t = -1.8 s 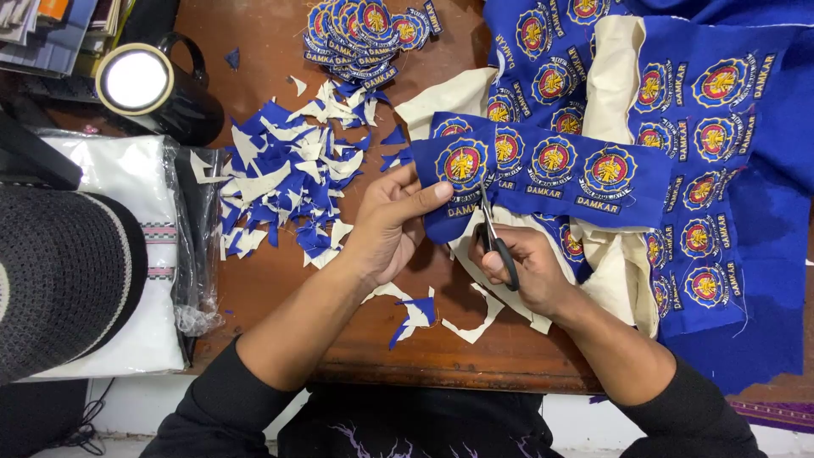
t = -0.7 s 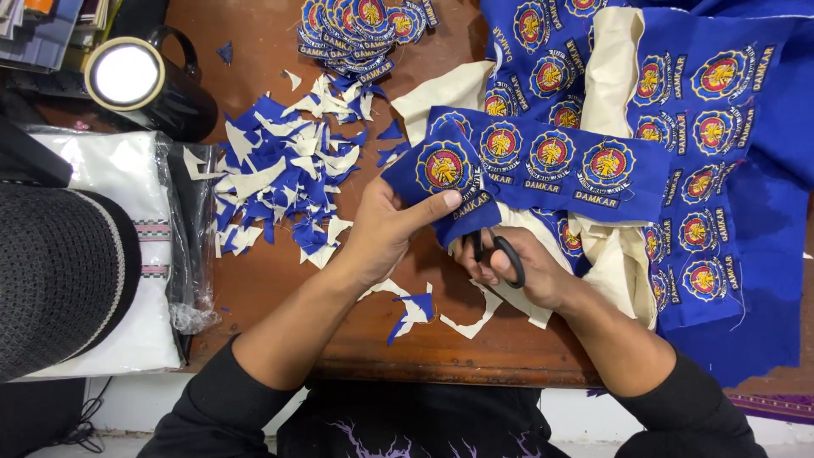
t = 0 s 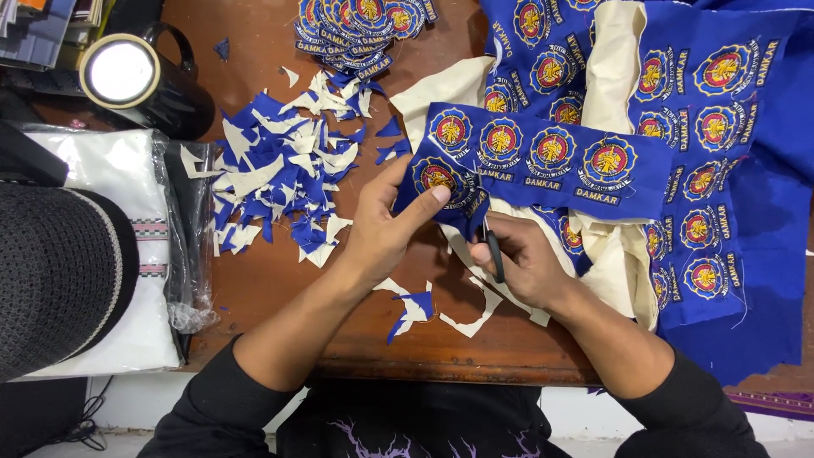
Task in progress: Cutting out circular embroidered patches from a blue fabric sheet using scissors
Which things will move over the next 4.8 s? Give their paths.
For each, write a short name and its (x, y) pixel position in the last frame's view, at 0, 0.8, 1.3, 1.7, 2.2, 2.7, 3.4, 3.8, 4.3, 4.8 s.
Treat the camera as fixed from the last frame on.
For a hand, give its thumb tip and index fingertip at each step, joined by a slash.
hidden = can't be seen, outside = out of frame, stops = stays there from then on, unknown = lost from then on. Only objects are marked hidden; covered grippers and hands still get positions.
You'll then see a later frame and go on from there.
black-handled scissors: (487, 233) (472, 221) (479, 220) (481, 222) (506, 197) (497, 187) (494, 197) (498, 195) (492, 190) (502, 182)
left hand: (447, 188)/(446, 165) (464, 198)/(451, 157) (461, 193)/(444, 157) (464, 199)/(446, 157) (446, 185)/(439, 176) (455, 182)/(446, 172) (454, 183)/(449, 169) (463, 203)/(447, 172) (472, 205)/(460, 176) (464, 191)/(447, 170)
right hand: (472, 244)/(478, 261) (450, 244)/(482, 250) (471, 244)/(488, 270) (479, 247)/(494, 275) (480, 226)/(480, 216) (474, 213)/(484, 214) (468, 220)/(481, 227) (473, 219)/(485, 226) (474, 215)/(484, 216) (479, 206)/(488, 210)

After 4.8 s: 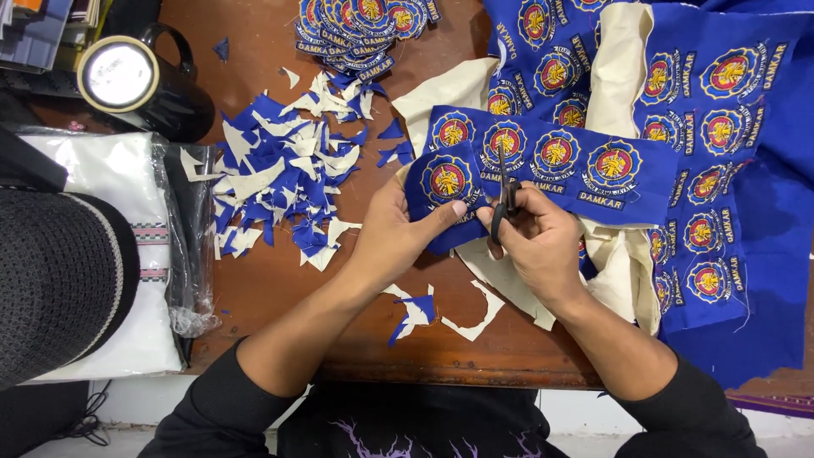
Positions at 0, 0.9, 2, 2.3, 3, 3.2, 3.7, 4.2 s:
black-handled scissors: (505, 188) (511, 198) (494, 214) (513, 199) (503, 200) (511, 197) (500, 201) (507, 197)
left hand: (468, 199)/(450, 176) (461, 201)/(444, 174) (471, 202)/(454, 172) (469, 210)/(453, 175) (481, 224)/(472, 188) (471, 220)/(463, 189) (481, 226)/(469, 191) (484, 221)/(467, 192)
right hand: (482, 212)/(491, 216) (481, 219)/(488, 223) (469, 230)/(481, 220) (485, 215)/(491, 186) (481, 217)/(489, 220) (485, 216)/(492, 224) (477, 219)/(485, 221) (482, 216)/(491, 208)

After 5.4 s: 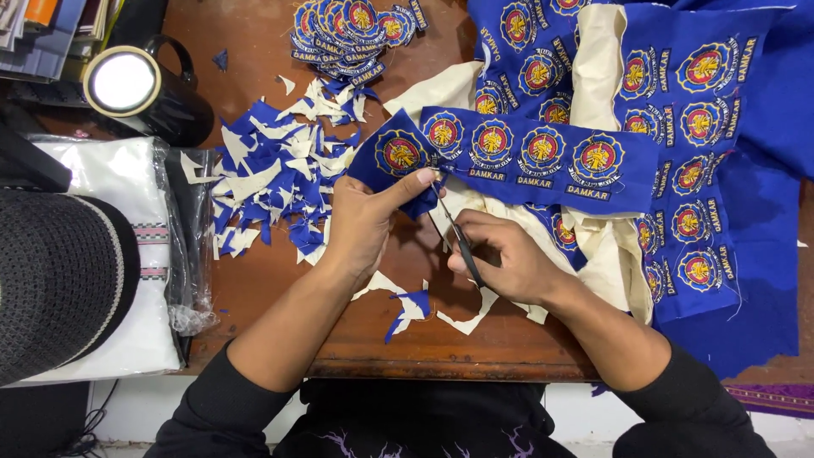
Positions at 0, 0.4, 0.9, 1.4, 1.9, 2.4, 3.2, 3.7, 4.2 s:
black-handled scissors: (457, 233) (462, 225) (466, 223) (470, 221) (470, 228) (464, 228) (468, 235) (472, 231) (476, 239)
blue fabric piece with one embroidered patch: (399, 159) (401, 155) (421, 166) (426, 178) (423, 182) (419, 192) (419, 197) stops
left hand: (438, 179)/(423, 166) (433, 169)/(423, 159) (450, 184)/(437, 171) (453, 199)/(443, 189) (454, 195)/(442, 176) (456, 201)/(447, 186) (442, 197)/(444, 191) (460, 210)/(451, 201) (462, 207)/(455, 204)
right hand: (445, 259)/(462, 266) (446, 251)/(471, 262) (451, 242)/(468, 259) (470, 242)/(473, 269) (458, 240)/(467, 261) (464, 252)/(458, 281) (463, 253)/(458, 274) (469, 254)/(463, 283) (469, 247)/(469, 283)

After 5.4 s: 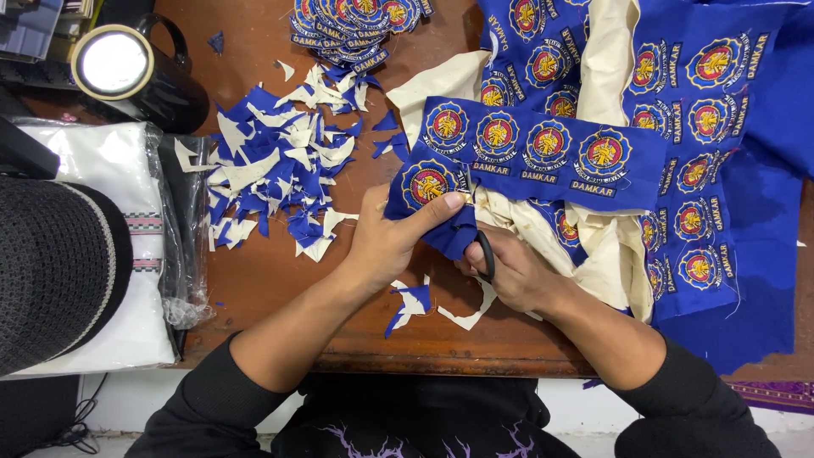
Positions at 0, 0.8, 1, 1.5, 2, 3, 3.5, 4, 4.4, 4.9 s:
black-handled scissors: (478, 234) (467, 229) stops
left hand: (464, 198)/(457, 200) (453, 191)/(447, 191) (454, 189)/(447, 189) (452, 193)/(446, 190) (448, 185)/(441, 184) (447, 190)/(439, 193) stops

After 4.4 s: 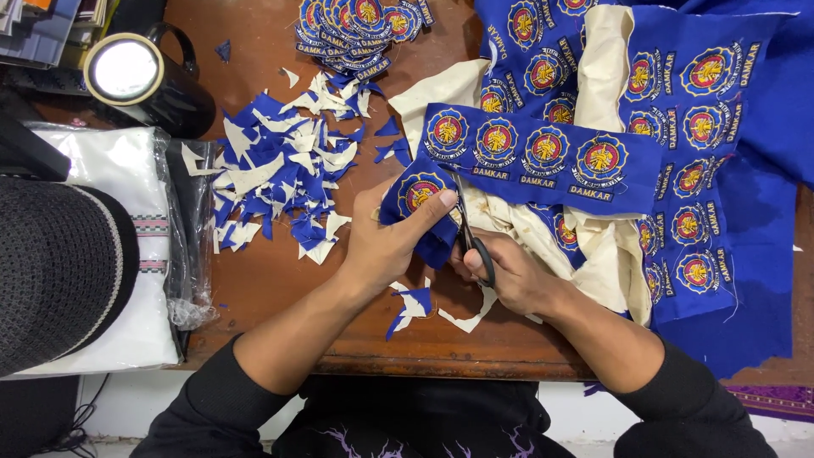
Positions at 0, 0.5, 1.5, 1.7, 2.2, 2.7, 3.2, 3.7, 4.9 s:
black-handled scissors: (466, 232) (464, 230) (477, 216) (494, 208) (492, 204) (493, 193) (493, 198) (499, 201) (509, 211)
blue fabric piece with one embroidered patch: (421, 201) (421, 200) (415, 188) (420, 190) (440, 201) (433, 198) (453, 226) (456, 197) (457, 211)
left hand: (453, 194)/(443, 201) (451, 194)/(441, 201) (434, 174)/(433, 178) (434, 184)/(437, 183) (454, 197)/(457, 198) (453, 192)/(452, 188) (467, 238)/(472, 223) (461, 197)/(448, 191) (456, 207)/(450, 206)
right hand: (463, 251)/(466, 285) (462, 248)/(465, 282) (463, 233)/(459, 258) (472, 223)/(467, 247) (468, 213)/(472, 216) (476, 206)/(481, 202) (470, 210)/(478, 206) (476, 210)/(489, 218) (476, 222)/(489, 228)

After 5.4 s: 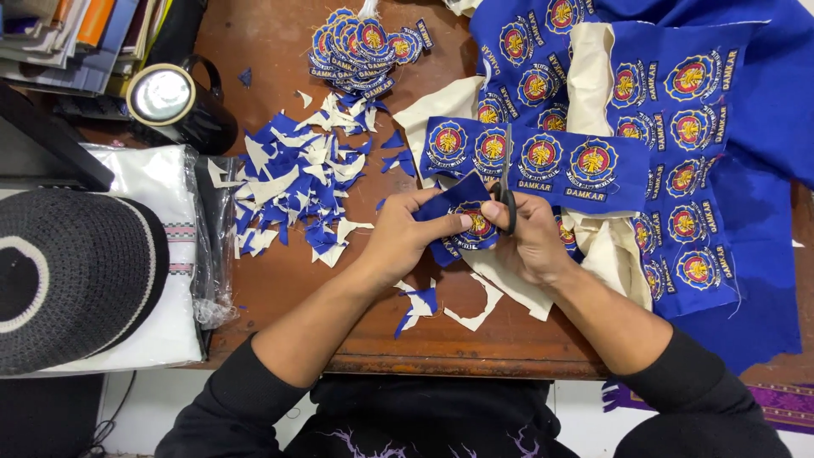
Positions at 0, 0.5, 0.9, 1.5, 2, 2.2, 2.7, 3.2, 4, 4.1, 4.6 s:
black-handled scissors: (505, 188) (499, 207) (487, 214) (512, 188) (514, 187) (524, 180) (519, 185) (522, 184) (506, 207) (500, 203) (515, 186)
blue fabric piece with one embroidered patch: (464, 221) (454, 245) (450, 237) (466, 197) (468, 191) (478, 182) (476, 182) (479, 180) (466, 192) (463, 190) (467, 174)
left hand: (479, 217)/(468, 216) (470, 221)/(464, 226) (467, 213)/(462, 213) (454, 189)/(453, 189) (459, 183)/(463, 182) (457, 189)/(459, 190) (439, 179)/(441, 175) (466, 211)/(436, 157) (459, 190)/(453, 190) (463, 189)/(455, 191) (459, 184)/(450, 186)
right hand: (487, 201)/(491, 212) (465, 228)/(480, 234) (462, 222)/(474, 230) (487, 202)/(494, 216) (486, 202)/(491, 220) (498, 194)/(502, 213) (494, 196)/(497, 215) (497, 194)/(501, 214) (485, 210)/(501, 225) (479, 209)/(496, 224) (492, 197)/(496, 214)

